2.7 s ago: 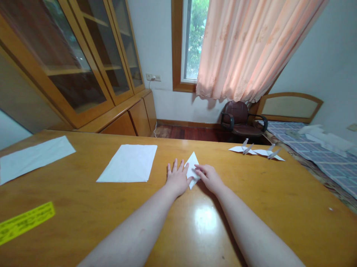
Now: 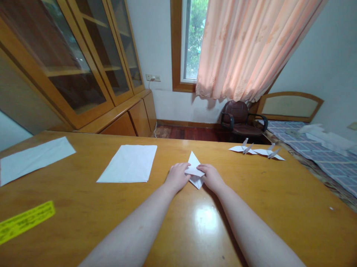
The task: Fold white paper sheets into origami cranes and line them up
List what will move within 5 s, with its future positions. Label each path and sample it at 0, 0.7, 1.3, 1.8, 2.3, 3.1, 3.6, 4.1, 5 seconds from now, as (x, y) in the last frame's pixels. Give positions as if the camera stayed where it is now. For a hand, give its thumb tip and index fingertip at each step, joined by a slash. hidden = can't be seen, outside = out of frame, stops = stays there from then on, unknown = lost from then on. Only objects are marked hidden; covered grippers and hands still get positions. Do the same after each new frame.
left hand: (190, 175)/(191, 166) (189, 172)/(188, 175) (190, 176)/(195, 173) (190, 175)/(198, 169) (192, 175)/(197, 174) (193, 177)/(195, 169) (190, 175)/(192, 168) (195, 175)/(191, 172) (188, 172)/(188, 171)
right hand: (203, 174)/(196, 169) (202, 172)/(200, 170) (202, 170)/(204, 167) (200, 171)/(204, 167) (202, 168)/(205, 165) (202, 172)/(201, 172) (194, 179)/(192, 177) (196, 174)/(197, 180) (195, 177)/(195, 177)

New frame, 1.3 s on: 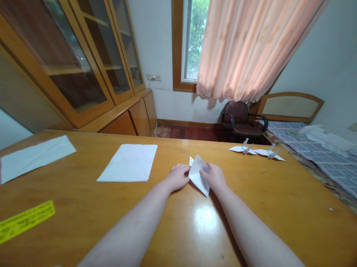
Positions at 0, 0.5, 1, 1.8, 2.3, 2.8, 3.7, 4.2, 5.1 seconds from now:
partly folded white origami paper: (199, 174) (199, 174) (200, 172) (198, 170) (196, 166) (194, 165) (192, 168) (194, 172) (191, 171)
left hand: (190, 176)/(194, 172) (189, 174)/(198, 168) (191, 175)/(197, 173) (193, 177)/(194, 168) (190, 175)/(192, 167) (194, 175)/(191, 171) (188, 172)/(187, 171) (191, 175)/(189, 174) (188, 173)/(187, 171)
right hand: (202, 170)/(204, 167) (199, 171)/(204, 166) (201, 168)/(205, 165) (201, 172)/(200, 172) (193, 178)/(192, 177) (195, 173)/(197, 179) (195, 177)/(194, 176) (201, 168)/(201, 171) (197, 174)/(194, 169)

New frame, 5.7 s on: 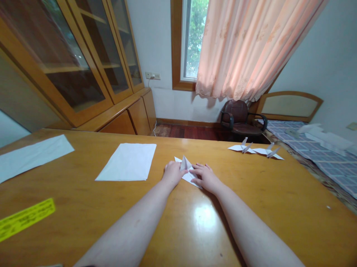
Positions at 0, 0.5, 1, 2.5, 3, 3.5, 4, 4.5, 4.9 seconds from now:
left hand: (187, 171)/(183, 168) (185, 170)/(182, 168) (184, 168)/(179, 159) (185, 170)/(184, 160) (186, 171)/(178, 158) (188, 172)/(184, 160) (188, 172)/(187, 161) (185, 169)/(182, 155) (186, 171)/(187, 163)

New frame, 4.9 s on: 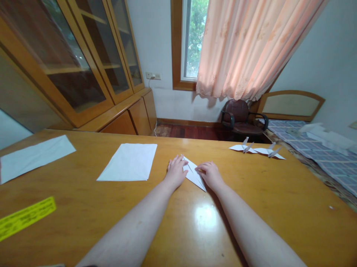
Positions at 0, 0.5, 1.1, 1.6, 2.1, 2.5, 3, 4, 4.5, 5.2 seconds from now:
left hand: (187, 171)/(188, 163) (193, 179)/(194, 169) (193, 174)/(193, 174) (189, 171)/(192, 169) (187, 169)/(191, 169) (188, 174)/(194, 175) (193, 180)/(193, 171) (187, 174)/(184, 170) (190, 173)/(182, 161) (187, 170)/(185, 167)
right hand: (197, 171)/(195, 170) (199, 170)/(197, 168) (194, 176)/(194, 174) (198, 172)/(198, 174) (199, 173)/(196, 170) (198, 173)/(194, 173) (199, 173)/(194, 174) (204, 174)/(199, 176) (199, 175)/(194, 174) (192, 181)/(187, 181)

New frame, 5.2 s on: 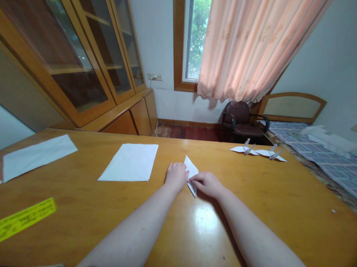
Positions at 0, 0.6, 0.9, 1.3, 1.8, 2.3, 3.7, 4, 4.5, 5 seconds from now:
left hand: (189, 171)/(187, 168) (197, 181)/(197, 179) (197, 184)/(198, 179) (193, 179)/(197, 174) (197, 181)/(197, 175) (193, 176)/(193, 178) (191, 173)/(190, 175) (190, 174)/(190, 173) (198, 188)/(194, 174) (189, 171)/(184, 169)
right hand: (193, 182)/(188, 182) (198, 175)/(193, 172) (198, 175)/(193, 172) (202, 172)/(197, 170) (201, 178)/(195, 169) (197, 176)/(196, 178) (197, 173)/(200, 175) (197, 173)/(203, 173) (198, 175)/(193, 166) (197, 175)/(193, 173)

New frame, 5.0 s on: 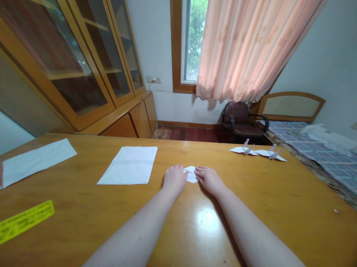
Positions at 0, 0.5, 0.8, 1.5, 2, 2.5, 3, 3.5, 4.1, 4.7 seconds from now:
partly folded white origami paper: (191, 174) (190, 180) (192, 180) (194, 176) (193, 174) (194, 175) (195, 177) (196, 164) (195, 170) (191, 172)
left hand: (188, 173)/(183, 171) (188, 176)/(186, 172) (190, 177)/(188, 174) (191, 177)/(193, 176) (190, 176)/(194, 171) unknown
right hand: (196, 177)/(192, 175) (195, 184)/(194, 173) (195, 183)/(195, 175) (198, 178)/(196, 178) (200, 176)/(191, 171) (199, 178)/(194, 171) (202, 177)/(196, 176) (200, 173)/(196, 167) (197, 171)/(195, 174) (201, 175)/(193, 172)

